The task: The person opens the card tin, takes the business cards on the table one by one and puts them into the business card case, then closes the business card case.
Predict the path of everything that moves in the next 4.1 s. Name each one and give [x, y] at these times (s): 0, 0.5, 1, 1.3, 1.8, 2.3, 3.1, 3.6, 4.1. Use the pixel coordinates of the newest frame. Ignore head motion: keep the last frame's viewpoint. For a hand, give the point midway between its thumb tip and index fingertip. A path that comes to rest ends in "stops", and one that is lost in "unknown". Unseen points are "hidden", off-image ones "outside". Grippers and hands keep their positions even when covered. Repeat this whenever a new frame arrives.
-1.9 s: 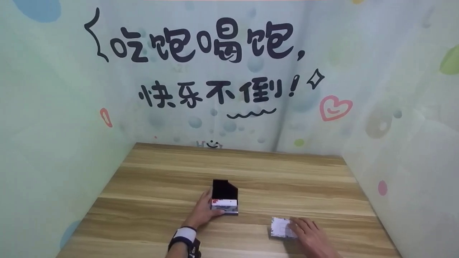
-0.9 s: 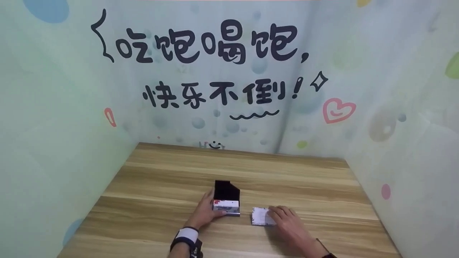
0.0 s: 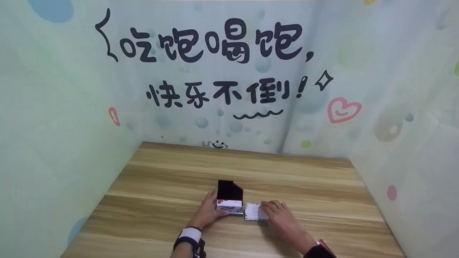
white patterned business card: [257, 212] [250, 203] [243, 198] [235, 197] [230, 197] [228, 197] [228, 203] stops
right hand: [264, 207] [256, 197] [249, 192] [241, 193] [237, 192] [235, 194] [233, 203] [234, 206] [234, 209]

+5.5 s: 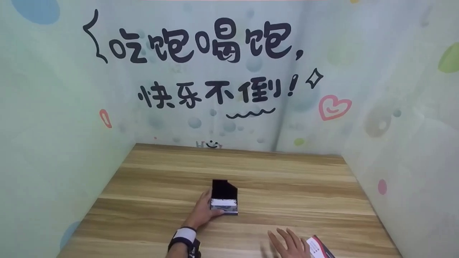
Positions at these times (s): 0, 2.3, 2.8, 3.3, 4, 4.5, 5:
red, black and white business card: [319, 249] [319, 249] [318, 246] [317, 244] [313, 230] [311, 220] [297, 208]

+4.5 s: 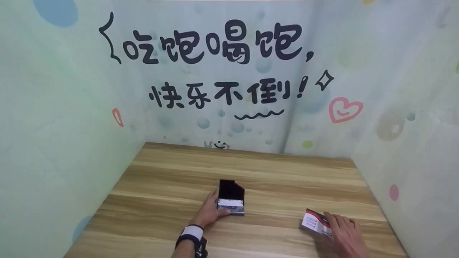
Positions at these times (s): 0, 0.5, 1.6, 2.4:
red, black and white business card: [319, 224] [305, 210] [263, 194] [237, 193]
right hand: [322, 220] [307, 205] [267, 188] [240, 185]

